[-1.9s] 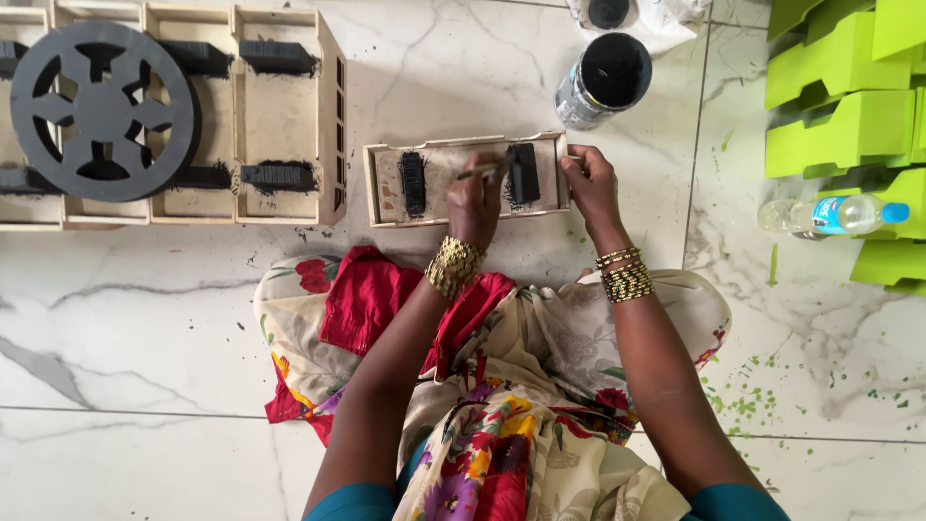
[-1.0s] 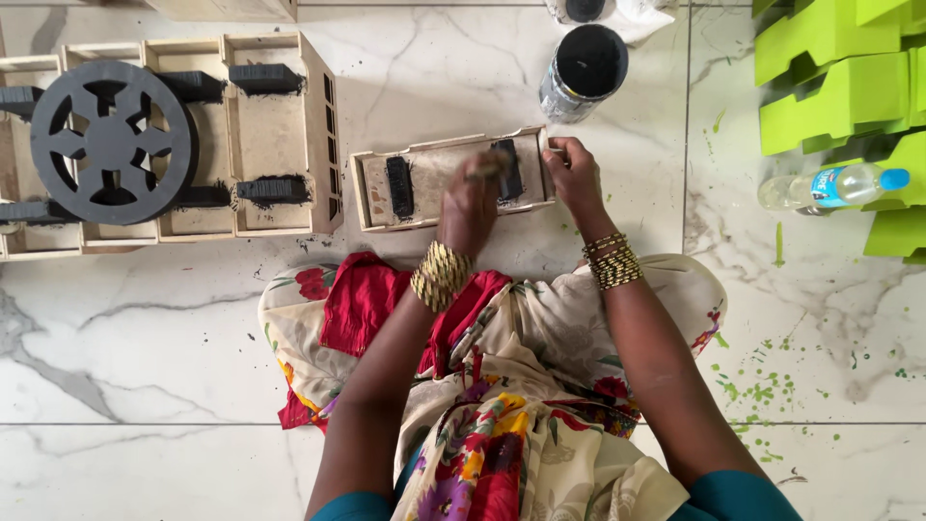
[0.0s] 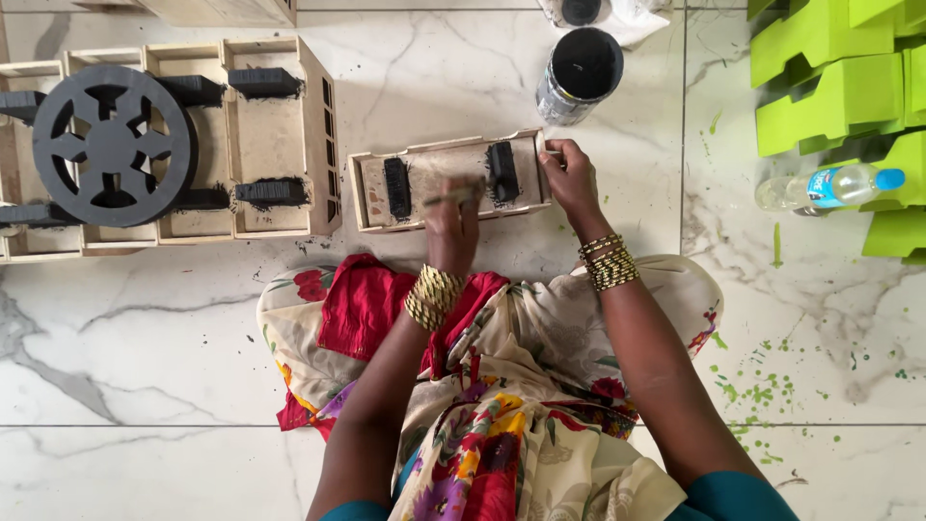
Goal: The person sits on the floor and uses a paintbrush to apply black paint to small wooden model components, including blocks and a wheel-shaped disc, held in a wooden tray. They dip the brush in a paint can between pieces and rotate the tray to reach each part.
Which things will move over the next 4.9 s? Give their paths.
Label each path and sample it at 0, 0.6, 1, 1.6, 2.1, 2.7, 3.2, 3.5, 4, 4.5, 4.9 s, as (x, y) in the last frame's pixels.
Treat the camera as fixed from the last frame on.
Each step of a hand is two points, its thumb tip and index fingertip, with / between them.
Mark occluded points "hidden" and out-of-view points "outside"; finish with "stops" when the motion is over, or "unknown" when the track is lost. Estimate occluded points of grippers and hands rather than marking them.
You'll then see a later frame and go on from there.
thin paintbrush: (454, 195) (454, 159) (457, 210) (469, 197) (497, 167) (510, 178) (487, 126) (497, 173) (496, 153) (493, 121) (485, 189)
left hand: (470, 185)/(475, 180) (469, 158)/(467, 151) (473, 191)/(475, 188) (484, 194)/(483, 190) (504, 175)/(500, 165) (510, 189)/(509, 175) (492, 135)/(488, 126) (499, 186)/(495, 175) (502, 161)/(496, 147) (491, 126)/(484, 111) (495, 194)/(489, 185)

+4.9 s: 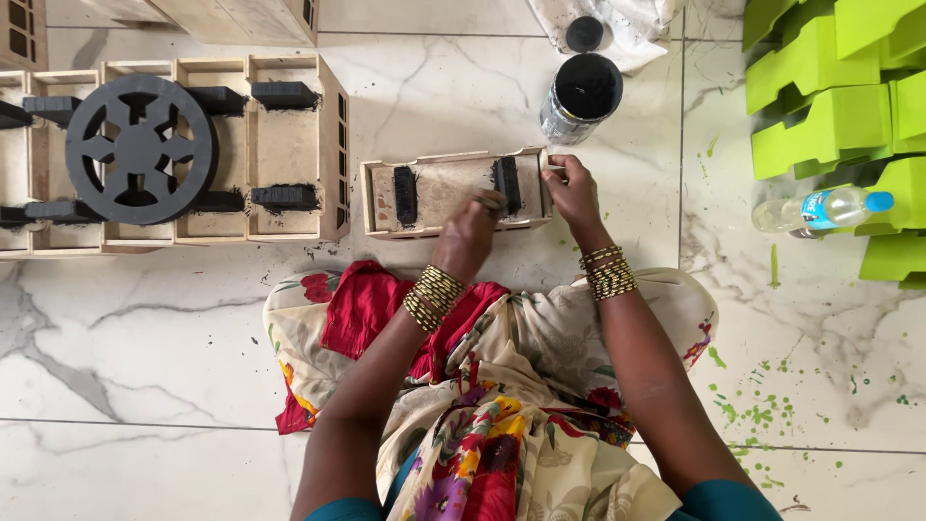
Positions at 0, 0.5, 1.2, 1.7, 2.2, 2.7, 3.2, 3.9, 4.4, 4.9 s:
thin paintbrush: (489, 203) (462, 200) (589, 205) (600, 181) (572, 202) (566, 203) (563, 196) (559, 190) (557, 174) (553, 176)
left hand: (498, 208)/(493, 199) (489, 204)/(473, 195) (470, 197)/(472, 191) (473, 175)/(472, 148) (462, 189)/(473, 156) (460, 186)/(471, 154) (452, 180)/(465, 150) (442, 172)/(440, 149) (442, 175)/(438, 154) (445, 182)/(446, 160)
right hand: (545, 171)/(549, 161) (527, 227)/(537, 211) (561, 213)/(567, 204) (572, 183)/(577, 172) (545, 210)/(550, 202) (542, 206)/(546, 203) (540, 200)/(542, 199) (541, 188)/(544, 189) (536, 165)/(537, 167) (538, 169)/(541, 171)

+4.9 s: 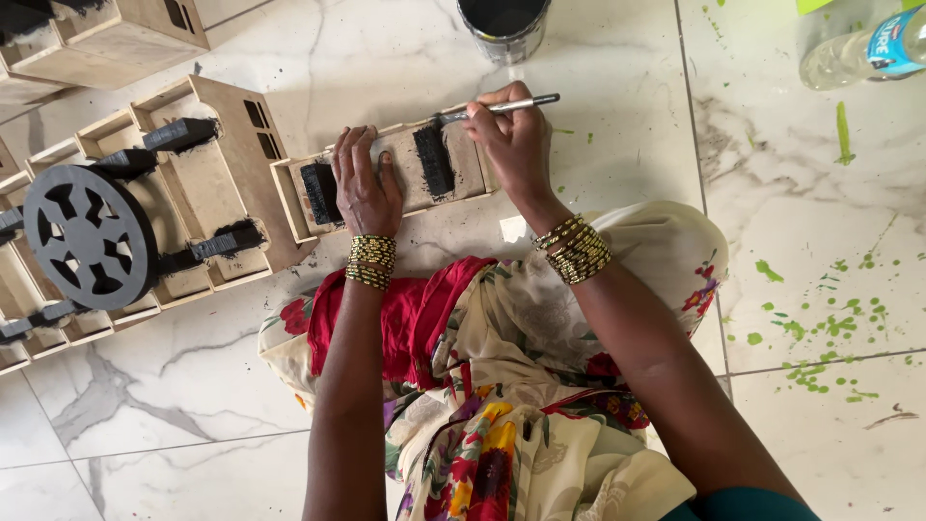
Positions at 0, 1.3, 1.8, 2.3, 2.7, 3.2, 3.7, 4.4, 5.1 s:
thin paintbrush: (498, 107) (514, 129) (501, 138) (507, 135) (503, 156) (496, 167) (479, 186) (501, 133) (507, 136)
right hand: (475, 105)/(481, 106) (491, 122)/(494, 124) (477, 139)/(483, 138) (487, 137)/(489, 141) (473, 163)/(478, 169) (468, 169)/(471, 171) (460, 182)/(469, 184) (470, 131)/(478, 136) (491, 137)/(495, 138)

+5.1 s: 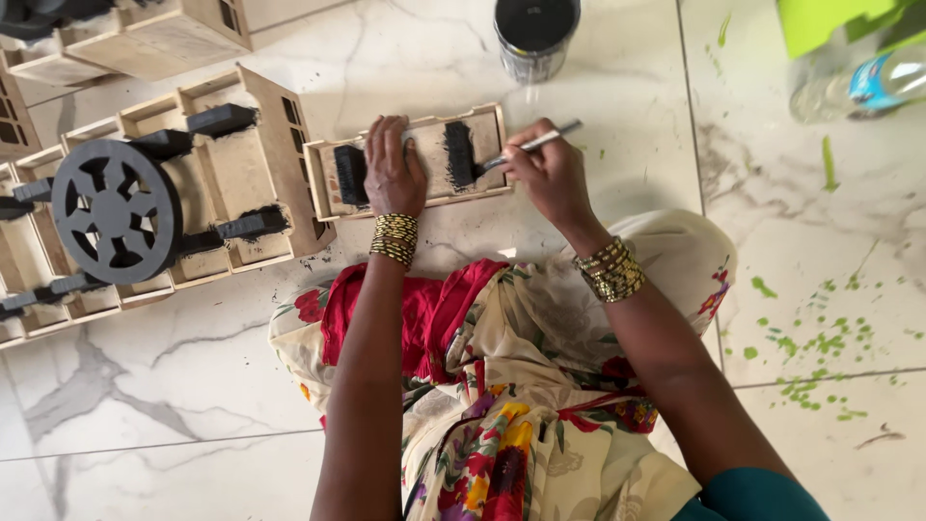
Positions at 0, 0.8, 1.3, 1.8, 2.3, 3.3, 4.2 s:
small wooden toy bus with black wheel blocks: (408, 162) (426, 147) (426, 138) (345, 133) (346, 134) (337, 145) (336, 142)
thin paintbrush: (528, 146) (581, 132) (593, 144) (586, 147) (568, 100) (480, 135) (465, 157)
left hand: (406, 141)/(403, 121) (308, 150)/(309, 143) (337, 130)/(349, 128) (406, 121)/(309, 68) (411, 82)/(350, 22) (407, 102)/(344, 51) (403, 101)/(341, 53)
right hand: (513, 146)/(517, 148) (575, 127)/(580, 123) (600, 135)/(600, 130) (594, 140)/(588, 135) (559, 99)/(560, 95) (461, 139)/(463, 137) (448, 162)/(451, 161)

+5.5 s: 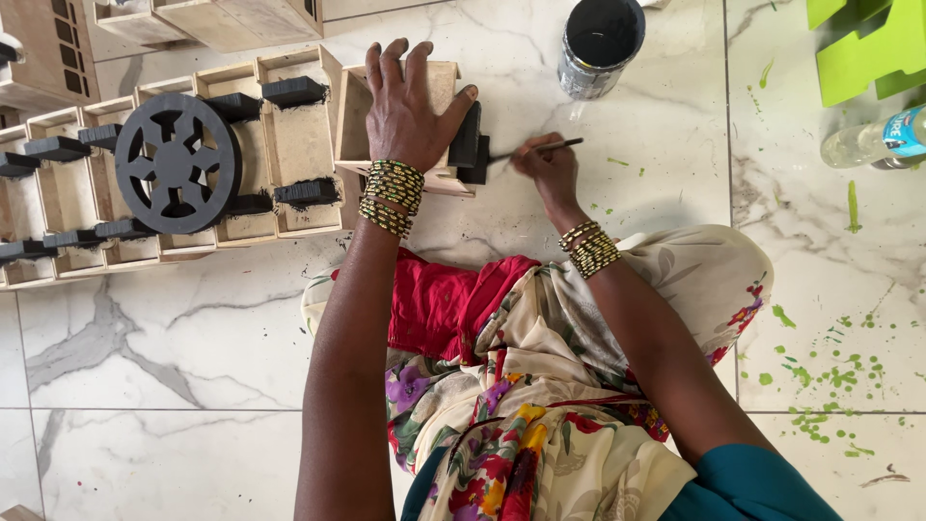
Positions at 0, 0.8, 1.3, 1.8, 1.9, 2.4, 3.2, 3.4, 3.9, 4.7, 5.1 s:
small wooden toy bus with black wheel blocks: (405, 127) (406, 126) (406, 127) (407, 127) (406, 127) (406, 128) (408, 125) (408, 125) (400, 130) (435, 165) (436, 156)
thin paintbrush: (535, 151) (530, 159) (534, 155) (521, 160) (507, 173) (527, 154) (529, 172) (541, 166) (568, 172) (618, 179) (625, 194)
left hand: (472, 95)/(425, 46) (471, 95)/(424, 46) (470, 95)/(424, 46) (469, 95)/(424, 46) (468, 96)/(423, 47) (469, 96)/(424, 47) (472, 89)/(426, 43) (470, 88)/(426, 41) (449, 101)/(379, 56) (456, 197)/(422, 153) (449, 232)/(375, 194)
right hand: (522, 144)/(526, 143) (517, 153)/(524, 154) (516, 154)/(523, 152) (507, 166)/(505, 165) (502, 176)/(501, 175) (508, 157)/(510, 157) (519, 172)/(521, 167) (530, 164)/(537, 161) (558, 170)/(566, 167) (612, 173)/(623, 173) (618, 191)/(632, 191)

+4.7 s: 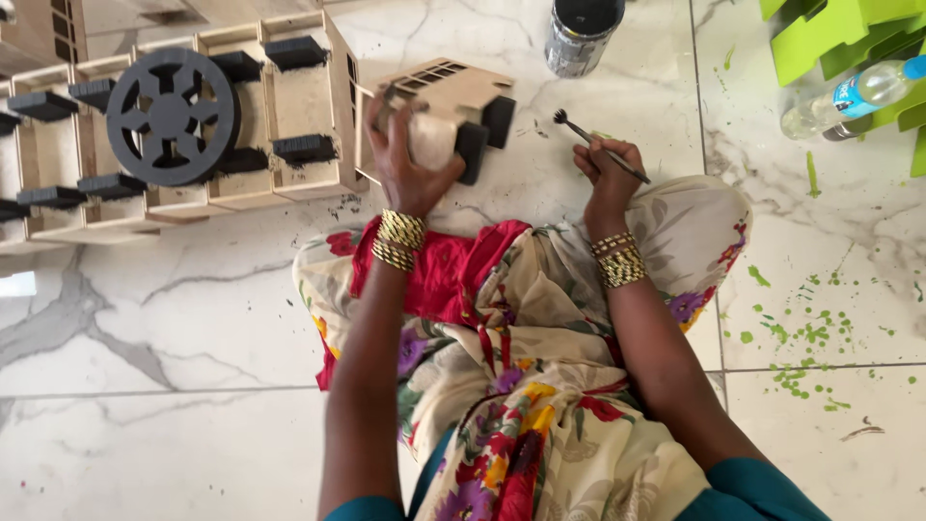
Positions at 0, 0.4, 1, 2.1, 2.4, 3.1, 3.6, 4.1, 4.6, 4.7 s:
small wooden toy bus with black wheel blocks: (434, 122) (433, 119) (447, 106) (463, 110) (461, 105) (466, 103) (465, 103) (504, 142) (511, 148) (512, 147)
thin paintbrush: (602, 148) (609, 162) (598, 158) (562, 83) (589, 110) (522, 147) (531, 151) (571, 146) (488, 147) (501, 173)
left hand: (453, 155)/(422, 108) (443, 197)/(373, 157) (448, 198)/(380, 160) (456, 202)/(384, 159) (456, 198)/(384, 153) (465, 191)/(394, 147) (465, 191)/(390, 145) (425, 175)/(417, 161) (417, 163)/(423, 158) (419, 161)/(424, 157)
right hand: (596, 141)/(607, 142) (603, 160)/(615, 159) (592, 154)/(604, 151) (547, 78)/(560, 79) (575, 105)/(591, 105) (508, 144)/(520, 143) (518, 150)/(529, 148) (558, 142)/(570, 138) (471, 149)/(478, 149) (481, 174)/(489, 171)

